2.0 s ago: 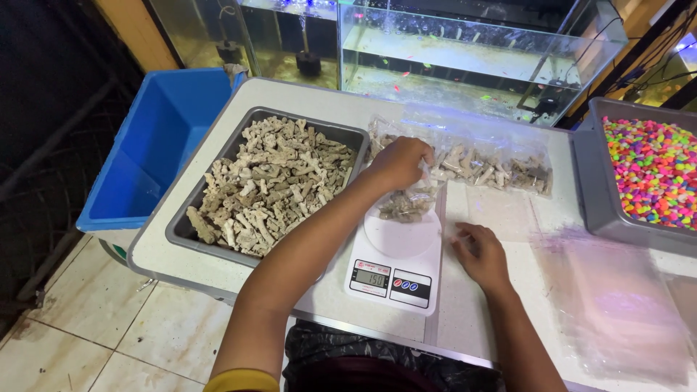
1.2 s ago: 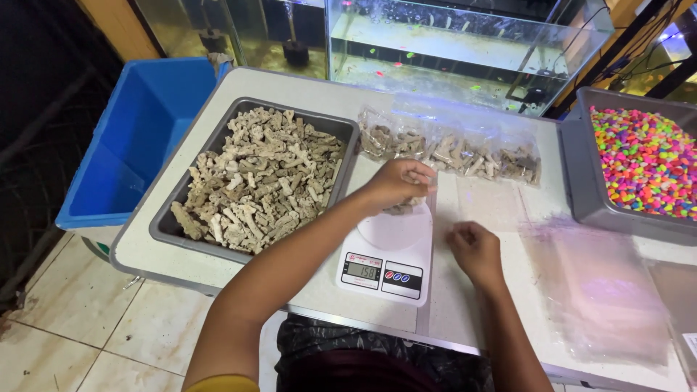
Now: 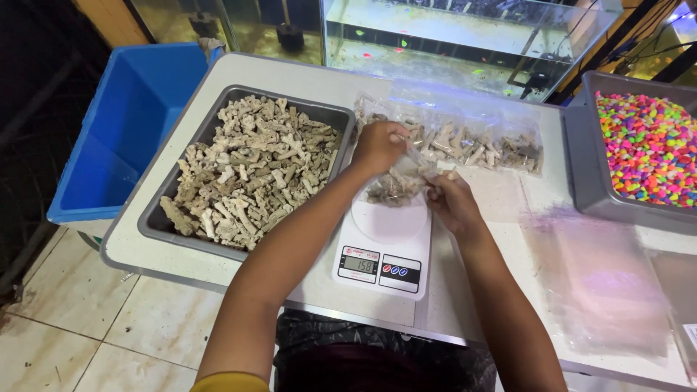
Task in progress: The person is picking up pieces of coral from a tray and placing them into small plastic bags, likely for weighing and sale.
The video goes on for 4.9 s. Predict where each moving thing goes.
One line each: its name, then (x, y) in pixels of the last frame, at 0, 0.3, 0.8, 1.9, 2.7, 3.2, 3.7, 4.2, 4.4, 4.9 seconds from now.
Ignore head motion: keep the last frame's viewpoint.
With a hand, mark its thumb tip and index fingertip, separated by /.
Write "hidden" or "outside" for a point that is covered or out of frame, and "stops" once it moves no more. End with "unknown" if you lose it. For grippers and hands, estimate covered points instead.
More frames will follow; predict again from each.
small handful of coral pieces: (436, 193) (438, 186) (449, 167) (437, 177) hidden hidden hidden hidden hidden hidden
left hand: (406, 145)/(413, 136) (402, 141)/(407, 131) (393, 145)/(399, 136) (386, 144)/(391, 135) (372, 154)/(386, 136) (376, 156)/(386, 139) (407, 144)/(386, 122) (373, 126)/(356, 113) (333, 175)/(325, 150) (311, 183)/(296, 141)
right hand: (429, 181)/(435, 178) (428, 166)/(440, 169) (426, 176)/(439, 166) (427, 182)/(420, 180) (417, 193)/(417, 194) (418, 198)/(414, 194) (411, 182)/(413, 164) (466, 193)/(465, 195) (475, 195)/(472, 198) (468, 201)/(465, 204)

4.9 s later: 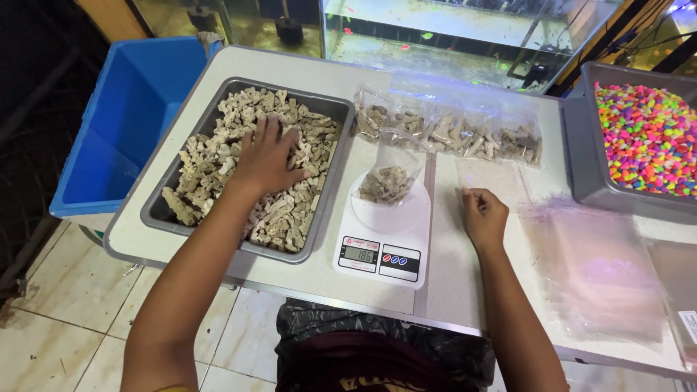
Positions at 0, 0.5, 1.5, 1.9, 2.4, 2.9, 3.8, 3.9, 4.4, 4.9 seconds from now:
bunch of pale coral pieces: hidden (301, 151) (329, 122) (425, 139) (421, 150) hidden hidden hidden hidden hidden
left hand: (311, 175)/(296, 133) (306, 163)/(311, 145) (327, 124)/(337, 114) (425, 141)/(437, 135) (420, 150)/(428, 144) (414, 151)/(417, 145) (396, 133)/(389, 112) (400, 135)/(390, 110) (412, 147)/(391, 114) (403, 132)/(402, 125)

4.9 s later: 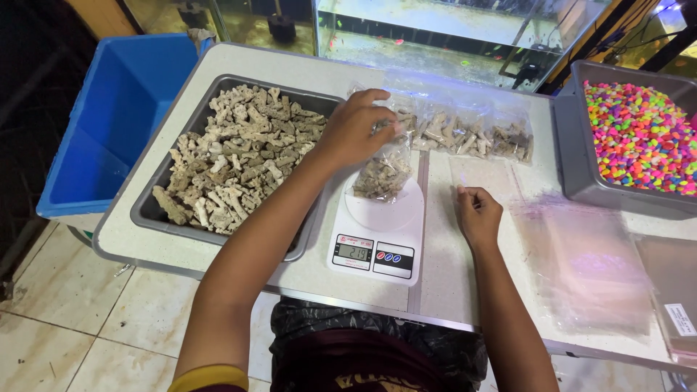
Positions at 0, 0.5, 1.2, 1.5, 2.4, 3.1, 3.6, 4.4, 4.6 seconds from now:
clear plastic bag of coral: (383, 174) (383, 174) (383, 174) (383, 174) (383, 174) (383, 174) (383, 174) (390, 179) (396, 187)
left hand: (397, 128)/(396, 122) (395, 147)/(400, 136) (383, 151)/(396, 141) (382, 143)/(394, 141) (284, 137)/(287, 140) (345, 148)/(332, 112) (377, 166)/(362, 115) (393, 183)/(402, 156) (400, 183)/(412, 167)
right hand: (462, 188)/(459, 195) (462, 189)/(460, 195) (462, 190)/(459, 195) (461, 189)/(459, 197) (462, 191)/(459, 195) (462, 191)/(459, 195) (462, 190)/(459, 194) (435, 193)/(440, 183) (415, 195)/(425, 176)

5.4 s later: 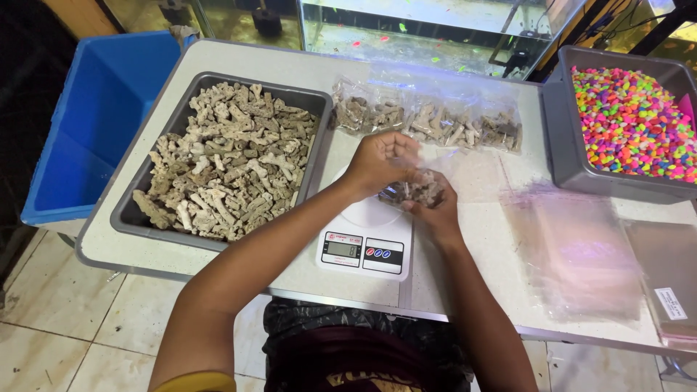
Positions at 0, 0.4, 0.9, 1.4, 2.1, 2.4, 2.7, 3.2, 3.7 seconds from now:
clear plastic bag of coral: (414, 188) (423, 186) (423, 182) (415, 177) (371, 123) (350, 116) (344, 120) (342, 123) (347, 118)
left hand: (425, 180)/(418, 146) (422, 224)/(426, 171) (416, 210)/(425, 166) (415, 208)/(417, 171) (369, 110)/(369, 104) (346, 99)/(349, 94) (336, 104)/(347, 99) (334, 99)/(340, 93) (334, 94)/(335, 86)
right hand: (399, 203)/(416, 173) (429, 190)/(434, 174) (419, 202)/(435, 163) (420, 191)/(427, 166) (374, 130)/(384, 108) (353, 126)/(361, 105) (344, 138)/(351, 120) (346, 142)/(351, 122) (375, 127)/(385, 105)

